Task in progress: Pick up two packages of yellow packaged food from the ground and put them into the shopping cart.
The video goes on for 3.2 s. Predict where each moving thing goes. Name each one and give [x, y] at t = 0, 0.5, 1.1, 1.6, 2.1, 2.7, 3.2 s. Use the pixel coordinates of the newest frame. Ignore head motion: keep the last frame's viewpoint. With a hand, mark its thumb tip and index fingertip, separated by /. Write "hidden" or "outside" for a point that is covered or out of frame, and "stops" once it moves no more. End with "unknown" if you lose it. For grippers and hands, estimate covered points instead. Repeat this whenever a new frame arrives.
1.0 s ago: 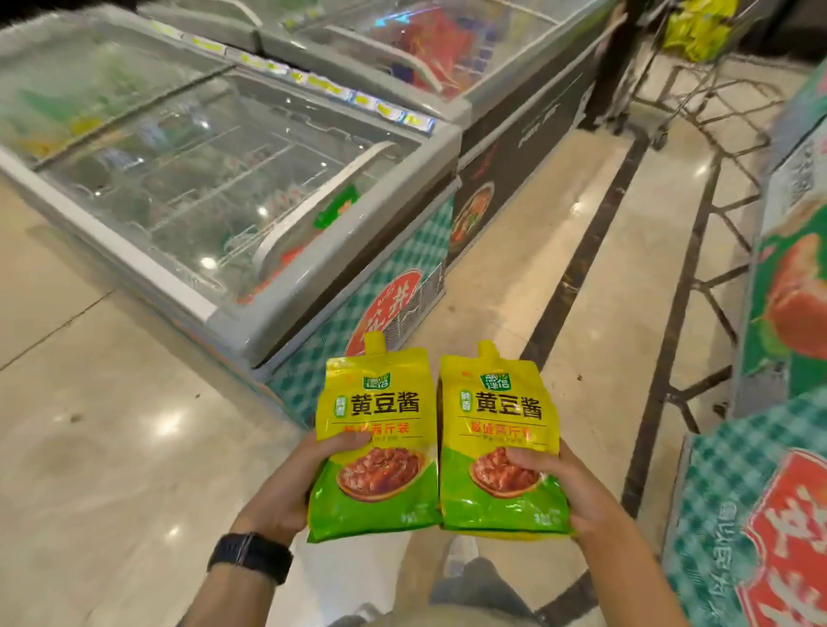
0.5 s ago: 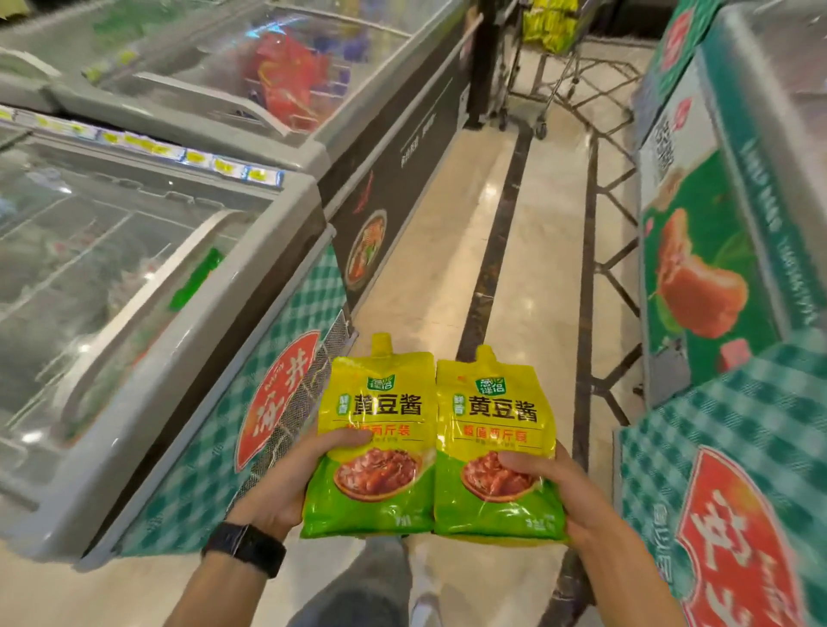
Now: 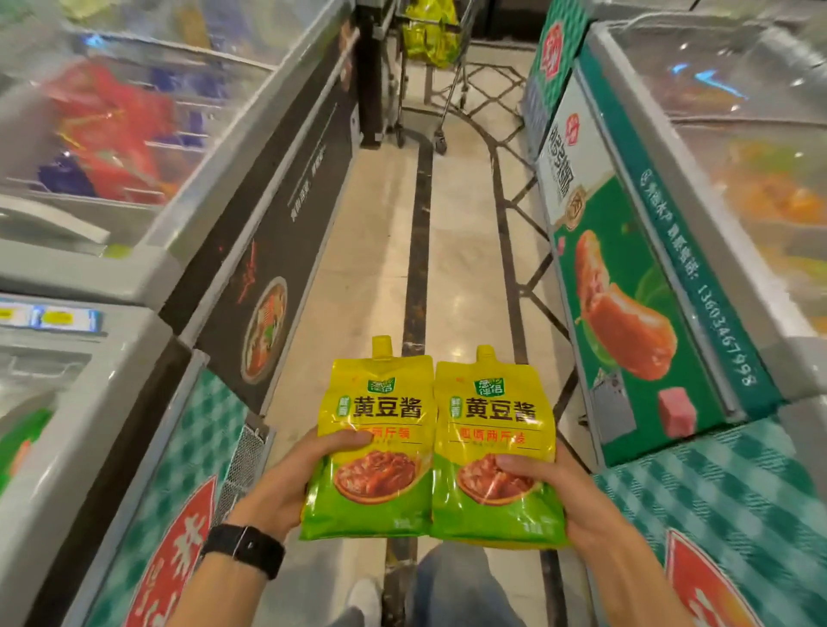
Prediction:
yellow and green soybean paste pouch: [371, 445] [463, 221] [498, 86] [502, 35] outside outside outside
yellow and green soybean paste pouch: [495, 451] [537, 231] [550, 85] [542, 39] outside outside outside
left hand: [380, 453]/[389, 424] [478, 209]/[465, 230] [505, 72]/[500, 95] [509, 21]/[501, 45] outside outside outside
right hand: [497, 476]/[493, 427] [546, 228]/[530, 238] [551, 78]/[547, 96] [546, 30]/[541, 48] outside/[518, 1] outside outside

